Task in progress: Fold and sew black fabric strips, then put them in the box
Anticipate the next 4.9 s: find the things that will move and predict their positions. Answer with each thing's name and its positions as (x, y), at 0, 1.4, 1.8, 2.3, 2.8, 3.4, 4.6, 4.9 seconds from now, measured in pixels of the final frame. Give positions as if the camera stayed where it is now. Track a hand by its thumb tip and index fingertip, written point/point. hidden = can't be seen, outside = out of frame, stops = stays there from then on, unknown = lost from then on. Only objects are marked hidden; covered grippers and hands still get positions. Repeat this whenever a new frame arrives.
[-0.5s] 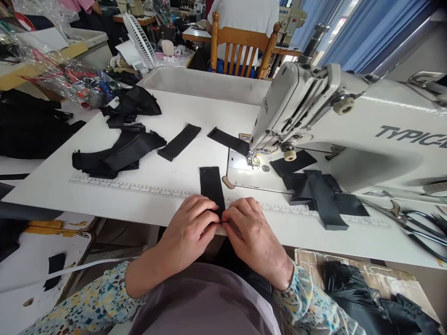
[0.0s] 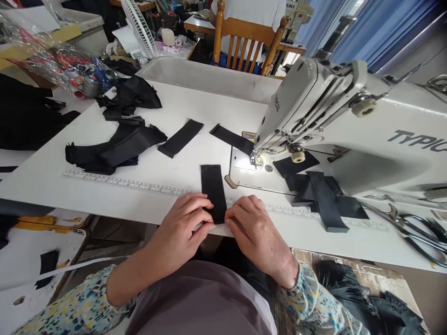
black fabric strip: (213, 193) (211, 192) (211, 189) (207, 171) (224, 167) stops
left hand: (210, 219)/(212, 226) (208, 214)/(201, 226) (207, 212)/(219, 220) (227, 190)/(237, 194) (248, 171)/(249, 177) (248, 168)/(245, 176) (240, 163)/(252, 171) (247, 168)/(254, 170)
right hand: (231, 217)/(226, 226) (232, 216)/(231, 223) (233, 217)/(229, 218) (262, 198)/(251, 190) (262, 180)/(251, 172) (262, 179)/(250, 168) (257, 188)/(245, 177) (259, 186)/(248, 178)

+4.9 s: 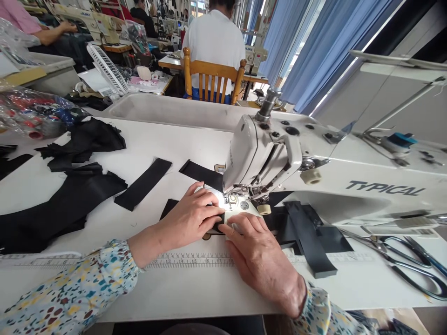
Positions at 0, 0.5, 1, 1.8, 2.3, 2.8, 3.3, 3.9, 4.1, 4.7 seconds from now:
left hand: (218, 214)/(226, 215) (222, 213)/(223, 215) (223, 216)/(223, 215) (224, 216)/(222, 214) (224, 220)/(222, 214) (223, 217)/(223, 215) (223, 214)/(226, 214) (224, 205)/(225, 210) (220, 210)/(227, 218) (210, 216)/(231, 216)
right hand: (231, 239)/(219, 228) (232, 243)/(219, 227) (234, 242)/(228, 234) (231, 227)/(229, 235) (230, 231)/(227, 235) (243, 242)/(223, 230) (237, 250)/(221, 233) (237, 250)/(221, 234) (237, 252)/(221, 235) (236, 248)/(223, 228)

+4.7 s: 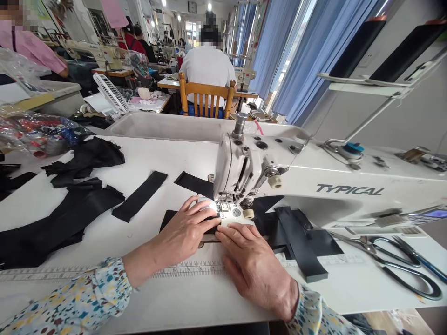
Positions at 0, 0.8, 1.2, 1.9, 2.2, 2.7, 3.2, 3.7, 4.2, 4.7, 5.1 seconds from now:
left hand: (203, 224)/(223, 223) (200, 223)/(220, 219) (200, 224)/(220, 222) (198, 222)/(221, 220) (193, 224)/(222, 220) (197, 228)/(220, 223) (197, 229)/(220, 228) stops
right hand: (227, 254)/(215, 235) (227, 251)/(215, 232) (226, 253)/(214, 233) (226, 251)/(214, 233) (231, 241)/(218, 230) (229, 227)/(218, 222) (231, 230)/(218, 219) stops

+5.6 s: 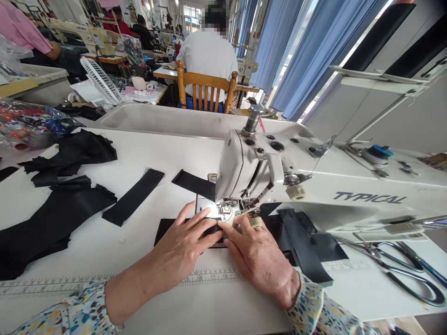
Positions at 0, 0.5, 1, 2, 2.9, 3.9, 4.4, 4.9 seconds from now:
left hand: (197, 236)/(221, 235) (194, 232)/(223, 225) (191, 233)/(222, 226) (194, 234)/(220, 230) (192, 234)/(219, 231) (192, 234)/(220, 227) stops

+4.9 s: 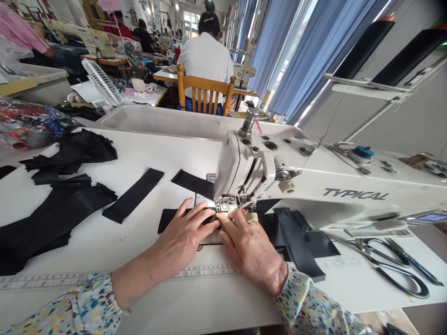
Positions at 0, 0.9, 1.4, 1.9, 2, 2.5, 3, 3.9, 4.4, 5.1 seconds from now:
black fabric strip: (189, 221) (190, 220) (193, 270) (195, 329) outside outside outside outside outside outside
left hand: (191, 229)/(219, 224) (198, 216)/(217, 221) (195, 238)/(215, 247) (227, 268)/(217, 288) (229, 272)/(212, 293) (236, 292)/(229, 305) (220, 292)/(205, 320) (220, 308)/outside outside outside
right hand: (224, 231)/(217, 214) (229, 240)/(219, 226) (226, 239)/(225, 244) (233, 293)/(234, 304) (235, 295)/(235, 308) (241, 306)/(241, 321) (229, 314)/(231, 325) (230, 325)/outside outside outside

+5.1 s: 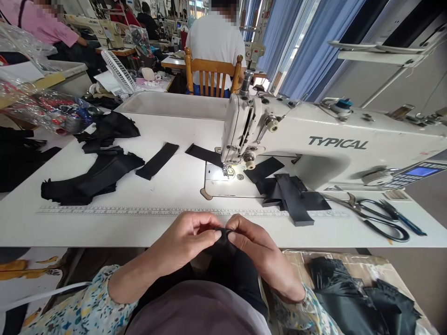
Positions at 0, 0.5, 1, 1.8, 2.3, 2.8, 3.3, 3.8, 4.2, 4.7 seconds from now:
black fabric strip: (222, 249) (220, 248) (214, 247) (204, 234) (196, 232) (200, 231) (197, 243) (195, 230) (197, 220) (187, 220)
left hand: (224, 232)/(224, 241) (223, 229)/(225, 237) (220, 220)/(217, 233) (211, 206)/(201, 224) (205, 199)/(205, 210) (205, 229)/(213, 193) (205, 219)/(214, 195) (201, 212)/(210, 186) (194, 212)/(193, 202) (194, 213)/(198, 215)
right hand: (229, 232)/(232, 242) (228, 229)/(229, 239) (223, 228)/(223, 237) (218, 223)/(217, 227) (215, 210)/(215, 215) (209, 213)/(215, 223) (209, 217)/(213, 230) (215, 209)/(212, 229) (210, 206)/(209, 217) (208, 210)/(207, 208)

